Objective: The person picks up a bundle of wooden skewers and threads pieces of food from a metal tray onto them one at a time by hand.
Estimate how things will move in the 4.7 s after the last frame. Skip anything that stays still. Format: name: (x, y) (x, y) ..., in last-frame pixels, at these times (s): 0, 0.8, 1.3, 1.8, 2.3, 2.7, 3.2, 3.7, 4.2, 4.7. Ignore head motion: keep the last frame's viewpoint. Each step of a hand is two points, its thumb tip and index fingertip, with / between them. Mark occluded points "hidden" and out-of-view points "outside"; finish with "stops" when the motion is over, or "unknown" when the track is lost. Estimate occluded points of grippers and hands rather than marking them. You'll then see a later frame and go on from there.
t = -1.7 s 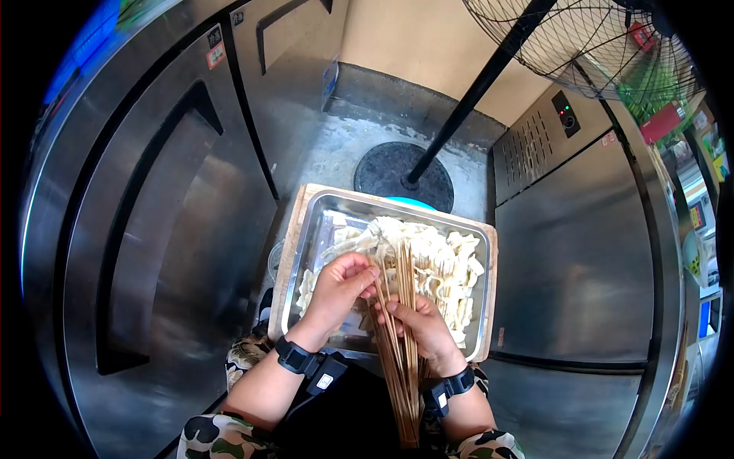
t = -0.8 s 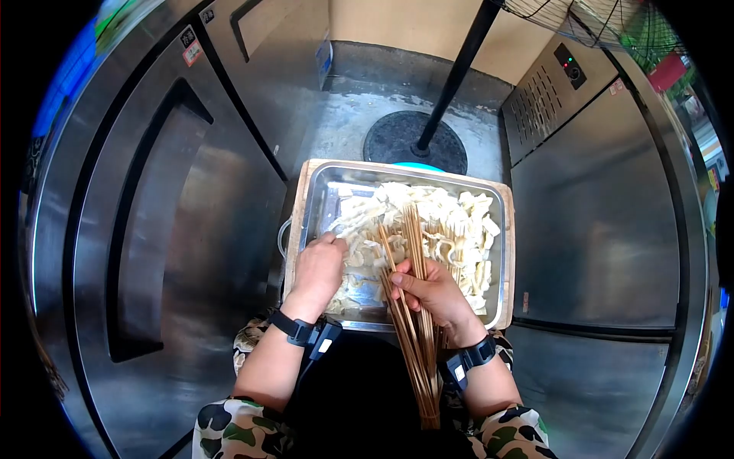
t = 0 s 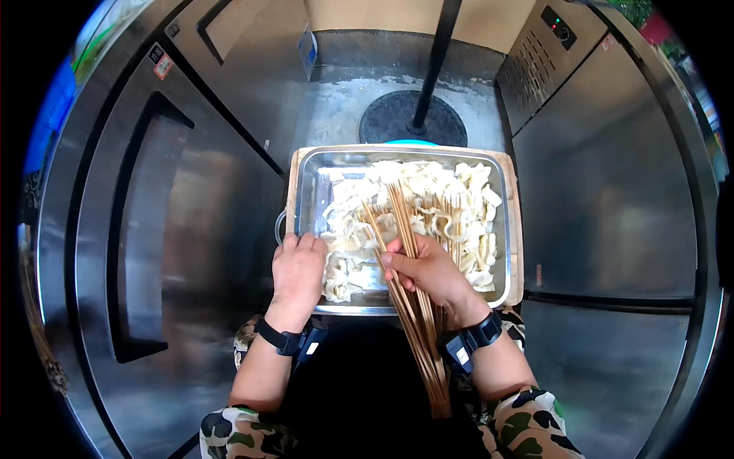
bundle of wooden skewers: (414, 298) (417, 301) (409, 295) (408, 295) (403, 294) (404, 296) (400, 292) (400, 293) (404, 290) (406, 292)
pale strip of food: hidden (329, 206) (339, 192) (351, 204) (346, 209) (353, 224) (356, 217) (351, 219) (373, 235) (375, 237)
left hand: (310, 261)/(320, 250) (334, 221)/(339, 218) (343, 199)/(351, 193) (357, 213)/(361, 209) (343, 200)/(345, 190) (347, 208)/(359, 209) (348, 209)/(354, 198) (345, 208)/(349, 197) (369, 226)/(370, 210) (372, 229)/(371, 222)
right hand: (386, 256)/(389, 258) (383, 258)/(385, 261) (376, 258)/(378, 261) (377, 255)/(380, 259) (371, 259)/(375, 260) (371, 262)/(374, 263) (373, 258)/(373, 261) (372, 258)/(373, 261) (379, 253)/(380, 255) (382, 263)/(383, 268)

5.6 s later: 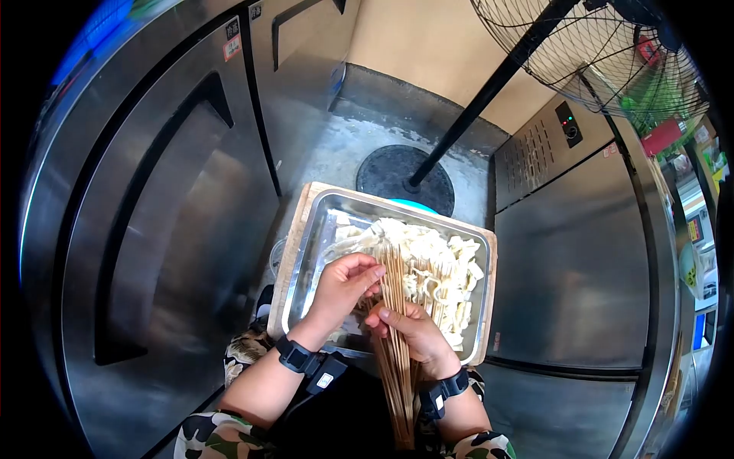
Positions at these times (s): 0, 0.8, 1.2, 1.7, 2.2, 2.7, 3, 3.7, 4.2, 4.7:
pale strip of food: hidden hidden (346, 275) (342, 238) (359, 266) (351, 258) (355, 267) (354, 262) (355, 265) (366, 275)
left hand: (379, 268)/(379, 271) (324, 298)/(339, 292) (337, 280)/(339, 280) (346, 247)/(347, 240) (352, 262)/(358, 257) (352, 251)/(352, 238) (351, 258)/(354, 254) (350, 254)/(352, 241) (350, 257)/(352, 250) (362, 271)/(367, 264)
right hand: (384, 310)/(372, 314) (381, 307)/(374, 311) (378, 310)/(374, 312) stops

